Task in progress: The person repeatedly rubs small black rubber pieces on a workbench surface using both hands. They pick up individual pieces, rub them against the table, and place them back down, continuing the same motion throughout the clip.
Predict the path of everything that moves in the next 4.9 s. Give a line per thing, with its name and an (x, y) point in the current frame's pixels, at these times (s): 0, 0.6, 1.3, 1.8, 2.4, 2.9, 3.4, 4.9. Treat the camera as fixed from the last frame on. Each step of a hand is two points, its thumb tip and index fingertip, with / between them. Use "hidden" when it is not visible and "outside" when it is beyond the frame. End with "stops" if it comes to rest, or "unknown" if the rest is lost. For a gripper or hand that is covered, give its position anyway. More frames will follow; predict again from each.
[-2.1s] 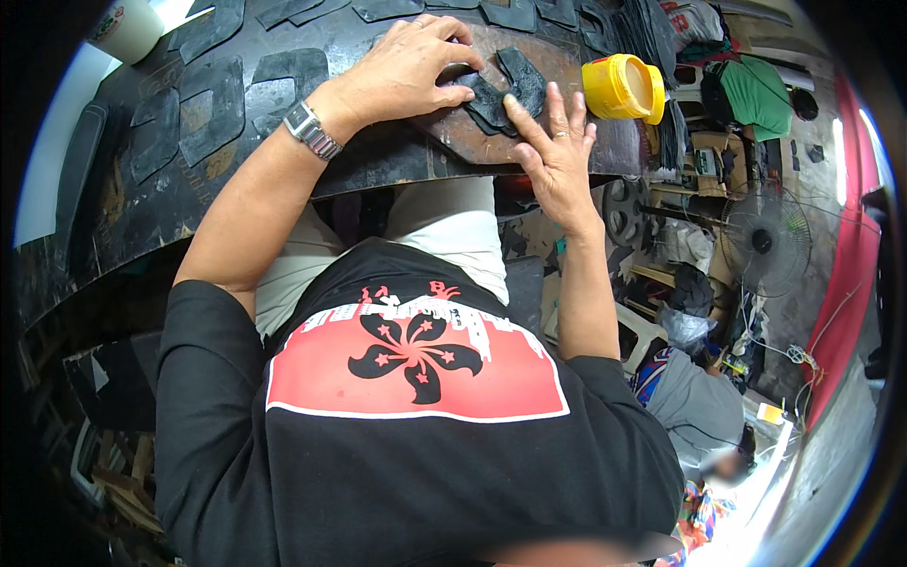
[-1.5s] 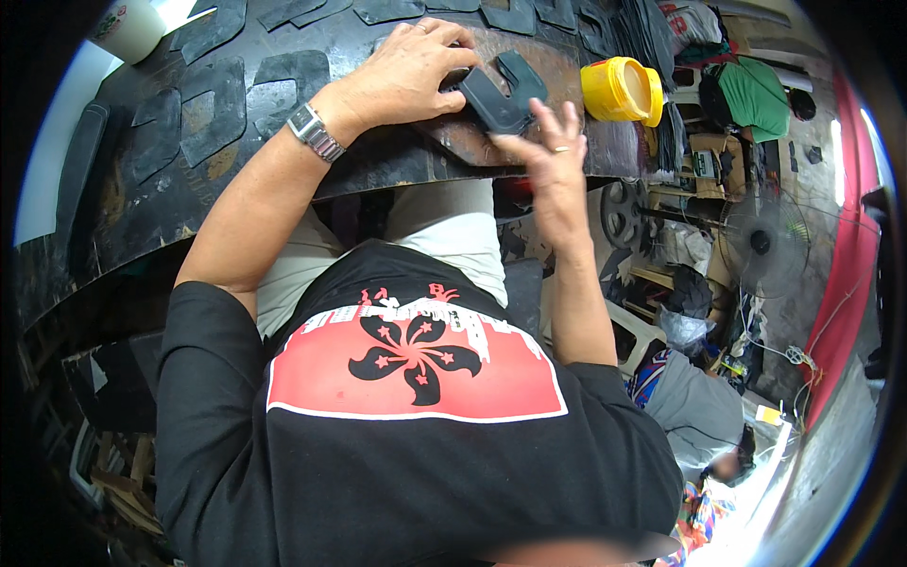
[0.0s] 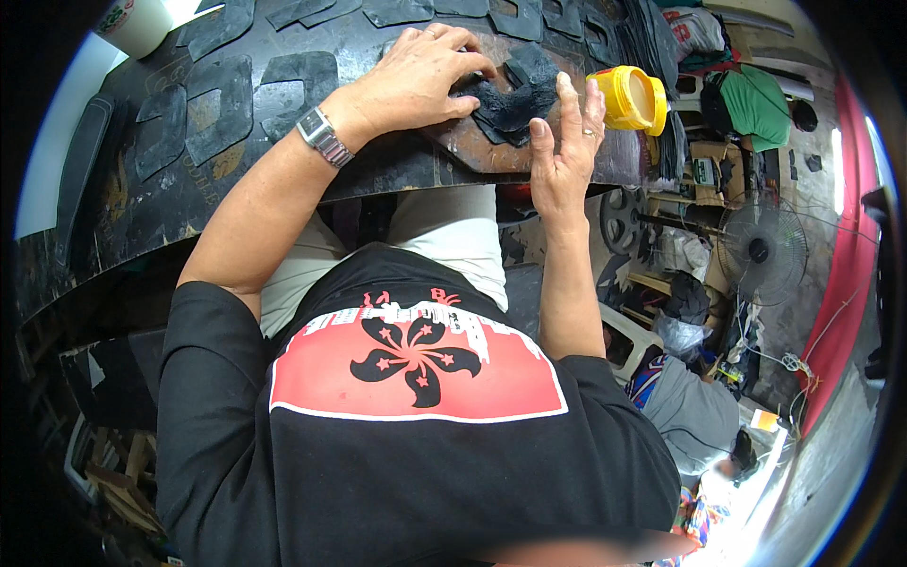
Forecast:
black U-shaped rubber piece: (516, 96) (512, 100) (497, 97) (508, 97) (488, 70) outside outside (563, 19)
left hand: (465, 95)/(484, 67) (467, 97)/(484, 79) (467, 94)/(485, 79) (467, 89)/(487, 79) (463, 49)/(491, 30) outside outside (579, 39)/(594, 8)
right hand: (528, 124)/(560, 80) (524, 124)/(547, 90) (470, 118)/(510, 64) (520, 87)/(548, 53) (590, 137)/(610, 119) (587, 133)/(632, 127) (577, 133)/(626, 127) (579, 132)/(625, 127)

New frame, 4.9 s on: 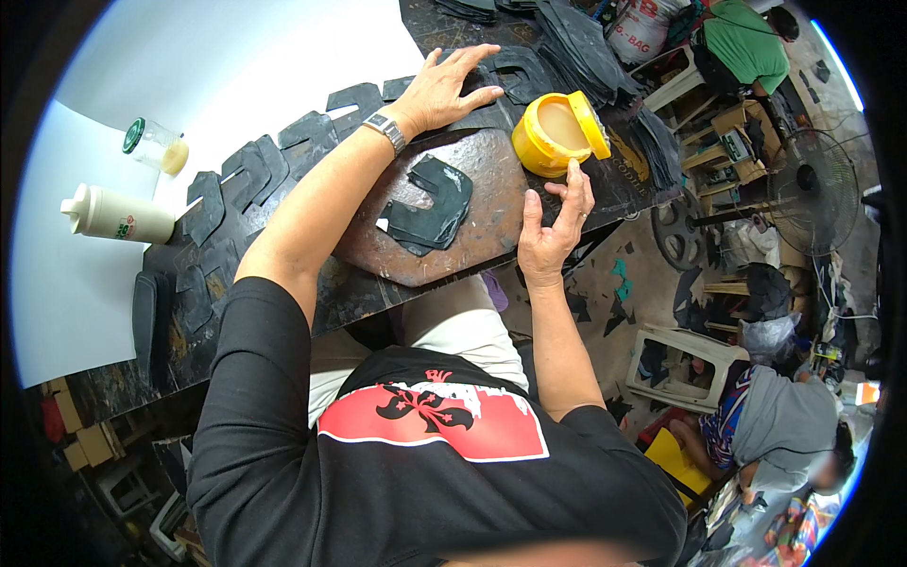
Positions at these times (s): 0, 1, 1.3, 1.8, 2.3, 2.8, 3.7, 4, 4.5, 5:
black U-shaped rubber piece: (434, 207) (434, 207) (436, 207) (443, 203) (444, 205) (434, 205) (434, 207) (442, 207) (449, 196) (433, 205)
left hand: (496, 91)/(495, 49) (374, 221)/(376, 191) (394, 234)/(397, 212) (410, 230)/(417, 215) (396, 223)/(403, 208) (397, 218)/(401, 203) (394, 220)/(396, 205) (404, 221)/(404, 208) (396, 213)/(403, 203) (393, 215)/(399, 205)
right hand: (530, 192)/(571, 163) (544, 154)/(574, 133) (558, 144)/(587, 135) (479, 200)/(476, 182) (462, 221)/(463, 169) (450, 257)/(434, 235) (424, 209)/(447, 144) (449, 196)/(435, 150) (503, 152)/(462, 129) (416, 257)/(440, 186)

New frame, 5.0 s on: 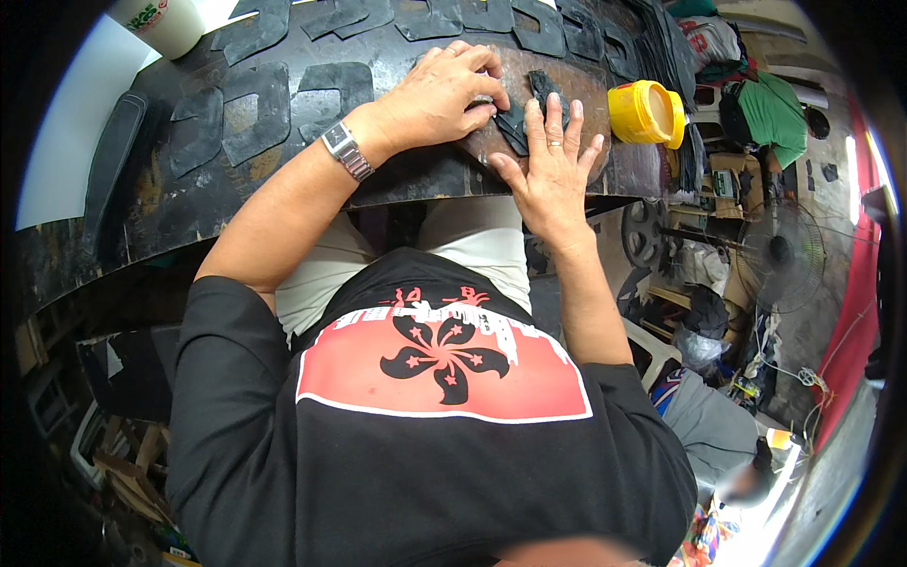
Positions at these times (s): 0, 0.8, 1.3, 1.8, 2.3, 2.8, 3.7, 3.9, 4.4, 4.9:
black U-shaped rubber piece: (527, 118) (538, 112) (531, 120) (535, 120) (532, 120) (512, 121) (500, 36) outside (555, 6) outside
left hand: (486, 110)/(496, 103) (478, 77)/(494, 60) (495, 104)/(504, 80) (494, 111)/(507, 86) (491, 111)/(499, 86) (497, 114)/(506, 87) (484, 18)/outside outside outside outside
right hand: (486, 159)/(534, 104) (455, 159)/(495, 97) (551, 136)/(557, 105) (529, 185)/(524, 149) (525, 171)/(524, 136) (504, 105)/(528, 71) (598, 115)/(635, 99) (585, 114)/(621, 95) (582, 119)/(613, 96) (576, 117)/(598, 92)

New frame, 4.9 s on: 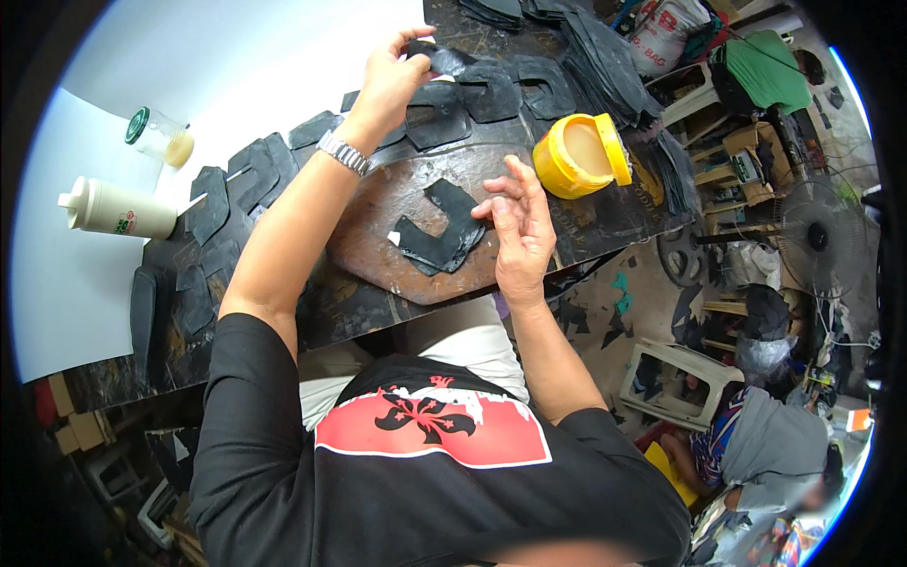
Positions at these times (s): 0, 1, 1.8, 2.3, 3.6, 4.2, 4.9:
black U-shaped rubber piece: (441, 58) (440, 114) stops
left hand: (431, 65)/(436, 35) (409, 181)/(416, 123) (403, 245)/(411, 222) (403, 234)/(410, 222) (395, 241)/(402, 225) (398, 233)/(402, 220) (398, 230)/(403, 218)
right hand: (491, 203)/(509, 161) (505, 191)/(508, 155) (570, 172)/(591, 158) (573, 194)/(589, 192) (584, 231)/(528, 216) (447, 221)/(456, 175) (446, 231)/(456, 171)

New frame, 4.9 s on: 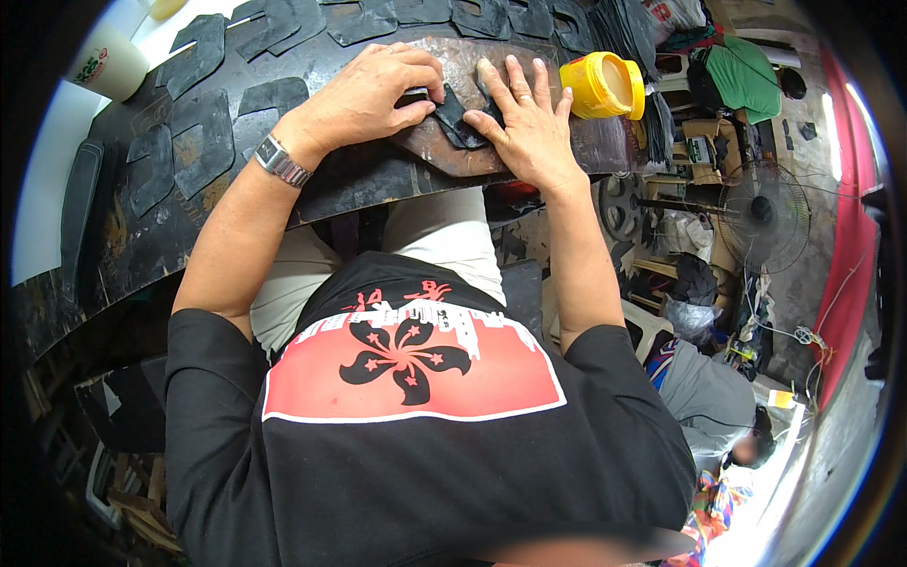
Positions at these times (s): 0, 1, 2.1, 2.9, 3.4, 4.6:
black U-shaped rubber piece: (465, 119) (471, 106) (466, 110) (466, 117) (448, 93) (445, 103)
left hand: (424, 104)/(431, 94) (421, 106)/(428, 93) (406, 86)/(431, 83) (438, 99)/(430, 90) (411, 71)/(405, 70) (391, 78)/(387, 74)
right hand: (464, 119)/(483, 68) (438, 156)/(457, 97) (433, 165)/(429, 124) (440, 186)/(470, 88) (492, 140)/(500, 81) (449, 143)/(460, 86)

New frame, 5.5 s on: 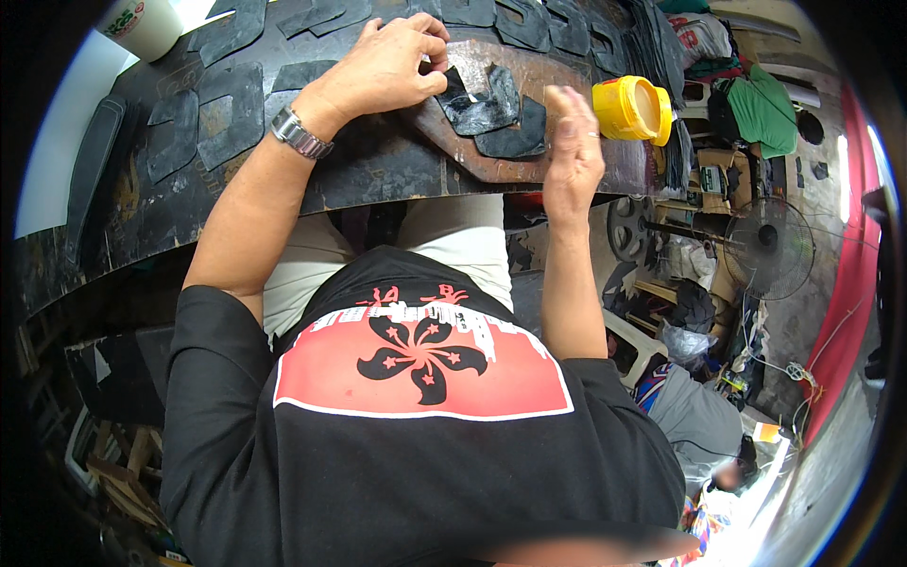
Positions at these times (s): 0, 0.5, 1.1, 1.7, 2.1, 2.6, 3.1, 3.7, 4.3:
black U-shaped rubber piece: (482, 105) (472, 64) (178, 127) (336, 87) (314, 90) (327, 74) stops
left hand: (430, 75)/(428, 68) (441, 41)/(439, 37) (163, 140)/(174, 117) (318, 81)/(319, 73) (282, 120)/(275, 101) (269, 113)/(286, 76) (438, 117)/(466, 91) (464, 127)/(480, 108) (467, 120)/(481, 107)
right hand: (552, 120)/(547, 96) (550, 117)/(596, 94) (546, 117)/(597, 93) (544, 116)/(578, 89) (544, 115)/(580, 89) (572, 129)/(599, 97) (571, 115)/(590, 95) (638, 110)/(651, 114) (505, 152)/(538, 110)

